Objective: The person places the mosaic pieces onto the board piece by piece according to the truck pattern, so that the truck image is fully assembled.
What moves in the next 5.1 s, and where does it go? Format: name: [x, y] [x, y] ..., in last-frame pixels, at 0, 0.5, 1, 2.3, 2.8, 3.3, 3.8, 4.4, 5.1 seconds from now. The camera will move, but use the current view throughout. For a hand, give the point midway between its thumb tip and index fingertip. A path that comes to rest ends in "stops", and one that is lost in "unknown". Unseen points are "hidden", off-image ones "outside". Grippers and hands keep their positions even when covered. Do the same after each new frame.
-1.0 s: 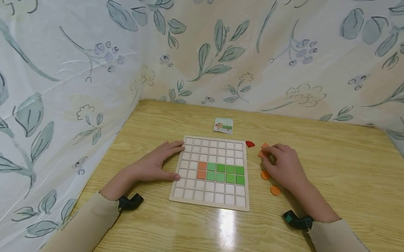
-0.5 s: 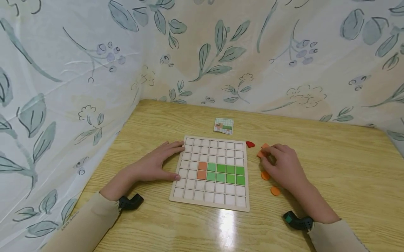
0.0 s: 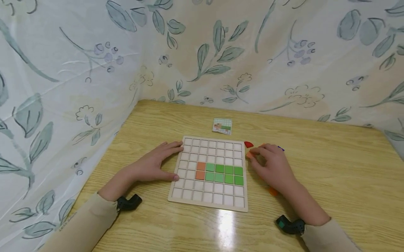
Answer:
orange square tile: [249, 155] [235, 158] [217, 160] [201, 158] stops
right hand: [252, 157] [237, 160] [218, 160] [203, 159] [203, 160] [208, 155] [217, 153] [245, 144] [250, 145]

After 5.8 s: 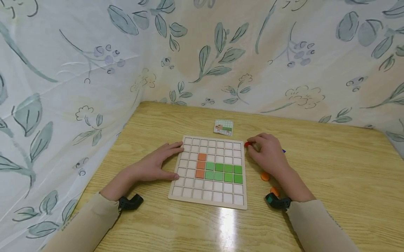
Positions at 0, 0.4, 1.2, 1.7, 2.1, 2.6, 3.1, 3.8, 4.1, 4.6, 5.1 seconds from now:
red quarter-circle tile: [248, 144] [242, 142] [214, 154] [196, 156] stops
right hand: [250, 145] [244, 144] [214, 156] [197, 158] [196, 158] [196, 158] [196, 158] [197, 162] [198, 164] [217, 166] [243, 165]

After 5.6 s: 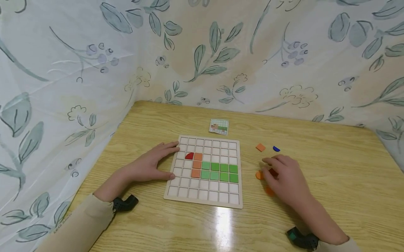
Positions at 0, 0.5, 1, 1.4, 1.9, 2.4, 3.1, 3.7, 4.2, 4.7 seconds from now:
red quarter-circle tile: hidden hidden [269, 166] [269, 166] [268, 166] [258, 163] [214, 163] [195, 162] [183, 163] [182, 163]
right hand: [264, 166] [268, 170] [271, 167] [268, 168] [269, 168] [260, 165] [216, 164] [195, 163] [182, 163] [181, 165]

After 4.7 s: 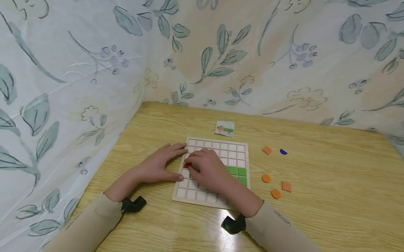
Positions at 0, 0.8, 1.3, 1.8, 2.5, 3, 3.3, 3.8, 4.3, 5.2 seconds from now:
blue semicircle tile: [283, 152] [283, 152] [283, 152] [283, 152] [283, 152] [283, 151] [280, 152] [280, 151] [281, 151] [259, 154]
right hand: [187, 167] [190, 168] [207, 171] [236, 164] [284, 156] [285, 155] [283, 155] [280, 150] [280, 152] [258, 154]

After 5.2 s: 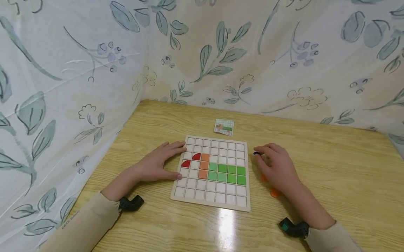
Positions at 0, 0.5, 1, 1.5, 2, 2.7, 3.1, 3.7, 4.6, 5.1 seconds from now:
blue semicircle tile: [258, 153] [227, 159] [203, 162] [196, 165] stops
right hand: [257, 154] [226, 161] [202, 164] [194, 166] [192, 168] [200, 164] [204, 163] [224, 165] [266, 149] [268, 149]

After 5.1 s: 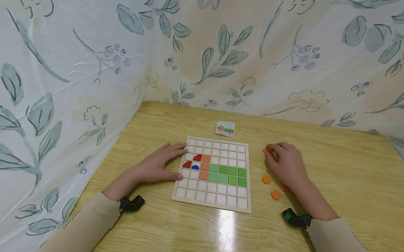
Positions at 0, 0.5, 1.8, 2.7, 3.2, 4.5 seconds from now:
orange square tile: [266, 150] [266, 151] [224, 165] [195, 173] stops
right hand: [269, 151] [268, 151] [223, 167] [194, 174] [195, 176] [212, 175]

